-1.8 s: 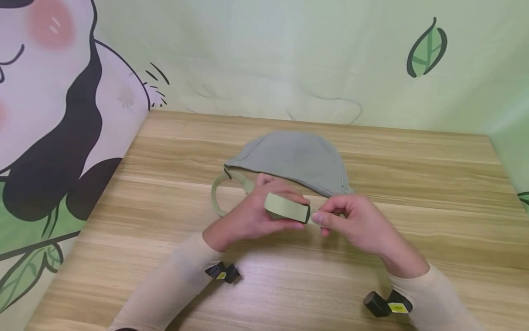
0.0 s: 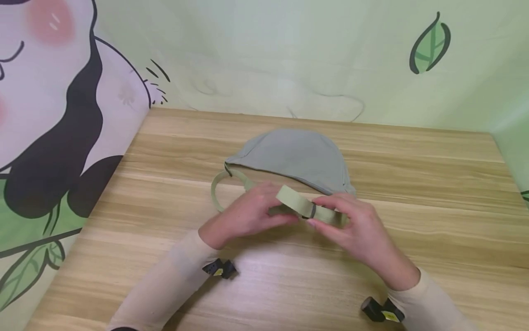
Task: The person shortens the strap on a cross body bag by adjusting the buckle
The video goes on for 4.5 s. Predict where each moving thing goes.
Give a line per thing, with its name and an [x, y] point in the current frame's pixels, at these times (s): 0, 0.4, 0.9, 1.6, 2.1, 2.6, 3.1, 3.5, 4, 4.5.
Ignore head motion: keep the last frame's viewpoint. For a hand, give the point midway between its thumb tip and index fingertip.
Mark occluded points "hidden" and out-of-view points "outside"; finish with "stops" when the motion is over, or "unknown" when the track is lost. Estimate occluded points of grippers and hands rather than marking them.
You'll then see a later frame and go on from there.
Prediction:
left hand: [295, 212] [283, 209] [263, 205] [279, 211] [276, 209] [276, 208] [265, 205] [251, 199] [279, 211] [296, 214]

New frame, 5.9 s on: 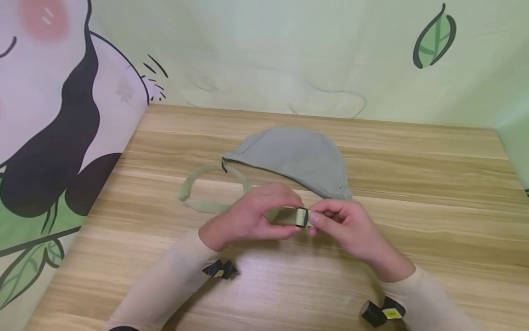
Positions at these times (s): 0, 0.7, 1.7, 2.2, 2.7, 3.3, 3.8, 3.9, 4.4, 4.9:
left hand: [295, 217] [292, 214] [297, 217] [293, 215] [296, 216] [293, 214] [294, 215] [297, 217] [304, 215] [307, 212]
right hand: [303, 214] [312, 218] [305, 216] [310, 215] [307, 216] [308, 215] [315, 217] [314, 215] [317, 203] [316, 205]

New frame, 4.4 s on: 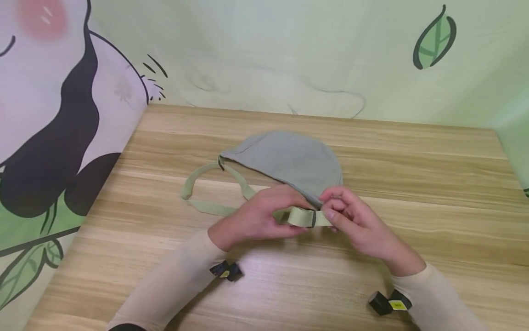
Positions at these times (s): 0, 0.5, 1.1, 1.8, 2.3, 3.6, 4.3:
left hand: [303, 216] [306, 214] [306, 217] [303, 213] [291, 211] [247, 203] [256, 206]
right hand: [316, 204] [315, 206] [313, 204] [309, 211] [312, 214] [318, 215] [316, 221]

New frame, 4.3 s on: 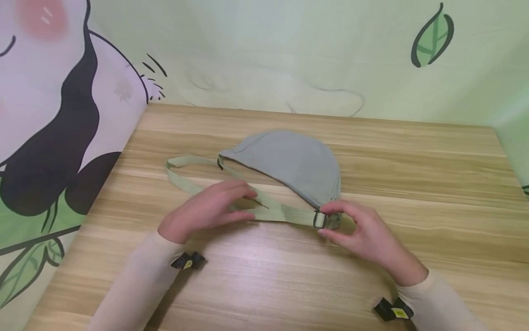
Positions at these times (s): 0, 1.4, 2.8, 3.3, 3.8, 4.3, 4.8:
grey crossbody bag with green strap: [287, 165] [298, 163] [306, 160] [306, 159] [306, 158] [302, 159] [302, 158]
left hand: [254, 205] [264, 220] [237, 200] [237, 195] [229, 183] [228, 185] [229, 179]
right hand: [313, 219] [335, 216] [387, 192] [383, 194] [374, 204] [397, 189] [406, 184]

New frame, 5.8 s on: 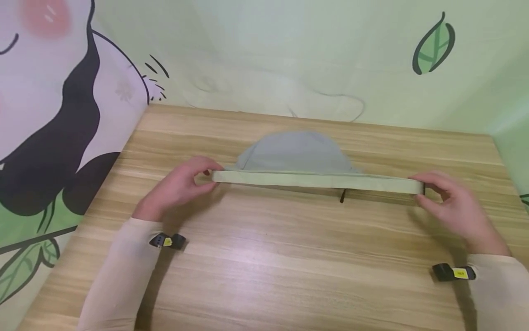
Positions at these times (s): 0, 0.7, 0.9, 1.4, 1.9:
left hand: [221, 178] [219, 185] [223, 185] [221, 190] [232, 189]
right hand: [398, 188] [385, 200] [378, 210] [374, 220] [380, 212]

